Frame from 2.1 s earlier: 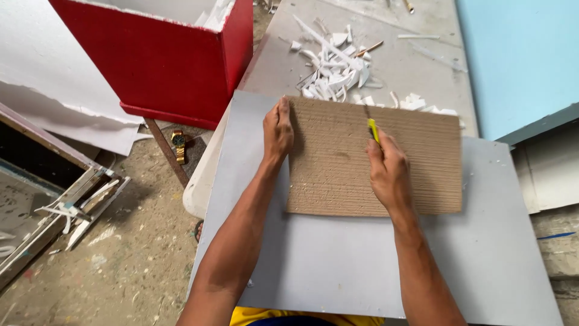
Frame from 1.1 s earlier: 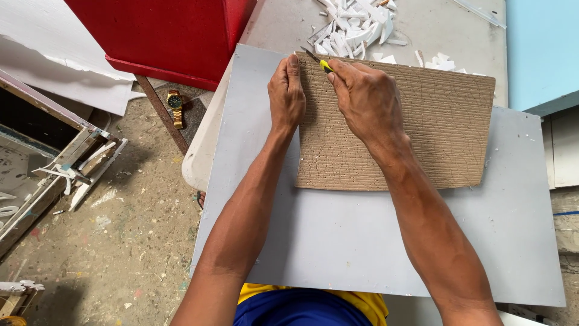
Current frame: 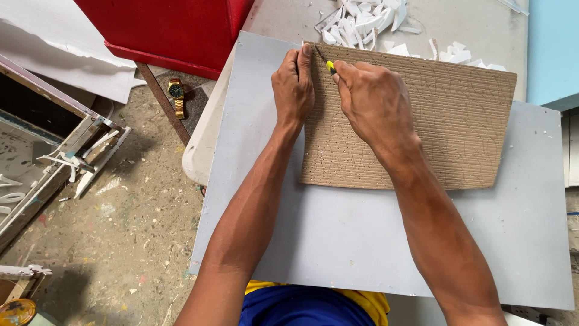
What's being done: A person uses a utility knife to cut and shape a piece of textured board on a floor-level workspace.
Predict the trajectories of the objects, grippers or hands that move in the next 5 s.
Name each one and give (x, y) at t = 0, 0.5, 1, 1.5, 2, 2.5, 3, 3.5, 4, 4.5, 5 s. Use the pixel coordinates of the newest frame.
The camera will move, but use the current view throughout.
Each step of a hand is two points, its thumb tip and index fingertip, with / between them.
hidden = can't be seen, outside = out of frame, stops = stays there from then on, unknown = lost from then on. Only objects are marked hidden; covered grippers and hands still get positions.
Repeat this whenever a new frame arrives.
yellow utility knife: (330, 66) (330, 69) (327, 73) (325, 78) (337, 81) (328, 79) (326, 85) (340, 86) (340, 83) (341, 90) (372, 107)
large wood-textured board: (407, 121) (407, 120) (406, 119) (405, 117) (409, 122) (407, 118) (405, 117) (406, 117) (416, 113) (416, 111) (409, 106)
left hand: (307, 51)/(310, 70) (306, 51)/(310, 70) (303, 51)/(309, 70) (302, 51)/(308, 71) (310, 51)/(312, 78) (310, 53)/(310, 78) (309, 54)/(313, 77) (304, 50)/(312, 81) (325, 61)/(320, 79) (326, 61)/(320, 79) (321, 54)/(318, 76)
right hand: (338, 81)/(336, 67) (336, 82)/(335, 71) (331, 84)/(331, 74) (327, 86)/(330, 74) (345, 88)/(337, 83) (332, 84)/(330, 76) (334, 87)/(327, 84) (346, 93)/(345, 80) (343, 91)/(345, 80) (346, 99)/(346, 90) (380, 118)/(374, 107)

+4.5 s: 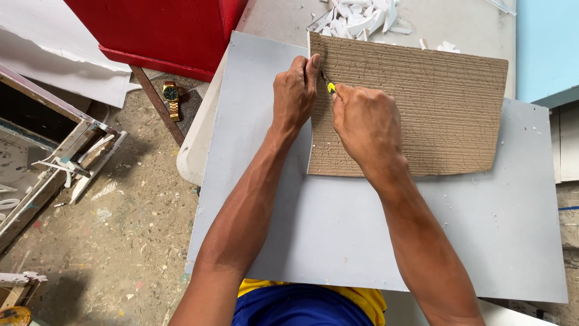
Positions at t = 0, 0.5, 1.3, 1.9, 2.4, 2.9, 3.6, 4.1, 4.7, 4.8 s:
yellow utility knife: (331, 88) (361, 103) (379, 122) (401, 133) (374, 122) (350, 86) (336, 91) stops
large wood-textured board: (405, 108) (398, 102) (387, 51) (413, 67) (407, 100) (410, 82) stops
left hand: (316, 60)/(311, 78) (311, 53)/(309, 74) (355, 90)/(347, 80) (341, 88)/(341, 75) (322, 54)/(318, 56) (313, 48)/(313, 80) (308, 50)/(314, 80) (311, 52)/(311, 82) (311, 53)/(316, 77) (314, 55)/(316, 80)
right hand: (337, 97)/(337, 88) (368, 113)/(363, 103) (380, 136)/(384, 115) (403, 150)/(407, 130) (378, 137)/(375, 120) (352, 100)/(354, 85) (341, 103)/(339, 89) (338, 106)/(339, 88) (340, 104)/(339, 88) (340, 101)/(338, 86)

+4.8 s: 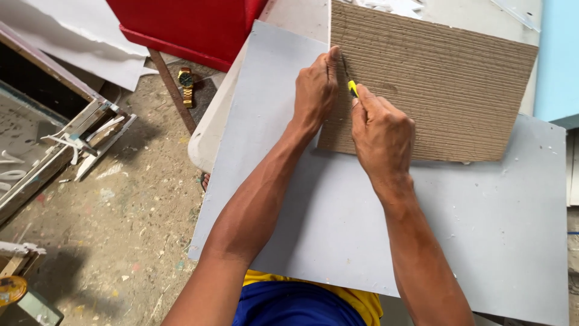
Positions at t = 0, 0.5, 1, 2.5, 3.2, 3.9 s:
yellow utility knife: (353, 88) (351, 78) (350, 66) (344, 114) (336, 132) (335, 189)
large wood-textured board: (427, 89) (421, 89) (429, 88) (420, 90) (416, 90) (479, 83)
left hand: (336, 53)/(335, 78) (336, 54)/(333, 79) (339, 53)/(332, 76) (328, 53)/(325, 81) (322, 53)/(323, 80) (307, 42)/(314, 70)
right hand: (359, 102)/(358, 86) (361, 87)/(362, 105) (354, 77)/(352, 75) (344, 135)/(351, 117) (334, 153)/(343, 134) (338, 210)/(342, 191)

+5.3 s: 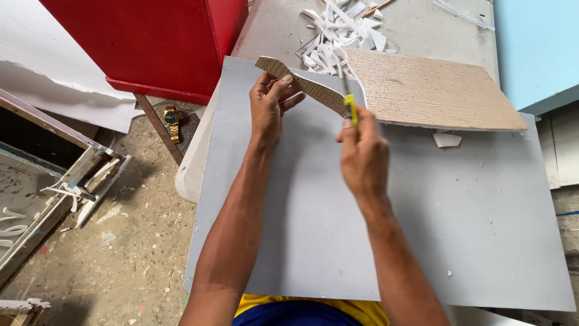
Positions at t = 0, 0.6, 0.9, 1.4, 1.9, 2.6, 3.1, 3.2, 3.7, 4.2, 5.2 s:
yellow utility knife: (350, 107) (309, 89) (308, 85) (324, 79) (306, 103) (304, 108) (304, 110) (305, 109) (311, 119) (342, 59) (335, 93)
long curved board strip: (308, 87) (315, 82) (312, 78) (308, 82) (318, 84) (324, 91) (324, 99) (325, 100) (353, 106) stops
small pointed board piece: hidden hidden hidden hidden hidden hidden hidden hidden (278, 75) (316, 80) (316, 87)
left hand: (290, 76)/(287, 72) (291, 75)/(290, 68) (290, 76)/(289, 69) (286, 79)/(287, 80) (289, 80)/(282, 76) (287, 76)/(286, 80) (288, 78)/(287, 80) (288, 78)/(288, 81) (280, 73)/(271, 68) (321, 91)/(311, 73) (315, 95)/(313, 74)
right hand: (348, 121)/(352, 108) (319, 103)/(315, 86) (321, 98)/(316, 88) (331, 90)/(335, 101) (308, 120)/(312, 105) (303, 127)/(312, 108) (303, 127)/(306, 111) (305, 126)/(307, 113) (312, 134)/(315, 121) (343, 69)/(339, 60) (338, 110)/(341, 88)

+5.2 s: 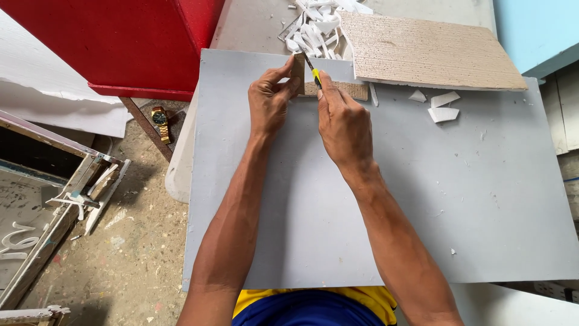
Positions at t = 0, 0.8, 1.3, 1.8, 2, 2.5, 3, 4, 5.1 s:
yellow utility knife: (317, 76) (309, 76) (308, 81) (308, 78) (308, 83) (307, 84) (308, 88) (311, 86) (306, 101)
left hand: (298, 81)/(293, 58) (297, 80)/(294, 58) (296, 80)/(294, 59) (299, 75)/(294, 65) (296, 77)/(298, 71) (295, 76)/(298, 72) (294, 76)/(297, 72) (300, 78)/(299, 69) (291, 75)/(291, 71)
right hand: (322, 95)/(323, 71) (315, 95)/(315, 73) (314, 98)/(314, 78) (315, 90)/(313, 72) (316, 96)/(311, 81) (316, 97)/(312, 81) (316, 102)/(312, 86) (318, 98)/(315, 84) (312, 113)/(309, 99)

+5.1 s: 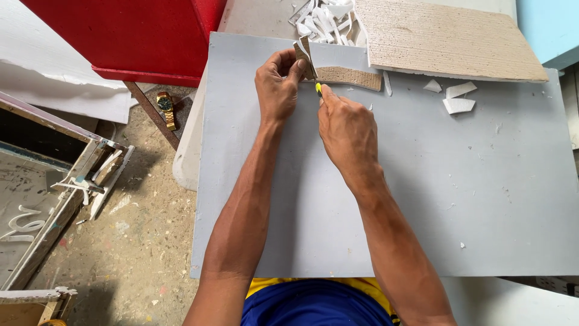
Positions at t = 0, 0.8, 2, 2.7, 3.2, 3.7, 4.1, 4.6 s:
yellow utility knife: (318, 89) (314, 92) (354, 76) (367, 75) (364, 97) (355, 116) (352, 119) (362, 117)
long curved board strip: (346, 76) (346, 76) (346, 76) (355, 68) (358, 73) (354, 56) stops
small pointed board piece: (303, 62) (299, 60) (308, 60) (326, 70) (325, 64) (327, 74) (335, 78) (336, 88)
thin white board offcut: hidden hidden (306, 78) (304, 63) (303, 53) stops
left hand: (304, 60)/(304, 56) (300, 58)/(298, 52) (305, 57)/(297, 50) (330, 74)/(324, 51) (326, 72)/(320, 46) (328, 76)/(326, 68) (334, 82)/(330, 76) (335, 91)/(340, 77)
right hand: (325, 101)/(322, 86) (320, 106)/(319, 91) (358, 91)/(352, 84) (374, 76)/(368, 70) (370, 89)/(365, 75) (355, 89)/(347, 87) (349, 89)/(345, 95) (355, 86)/(353, 86)

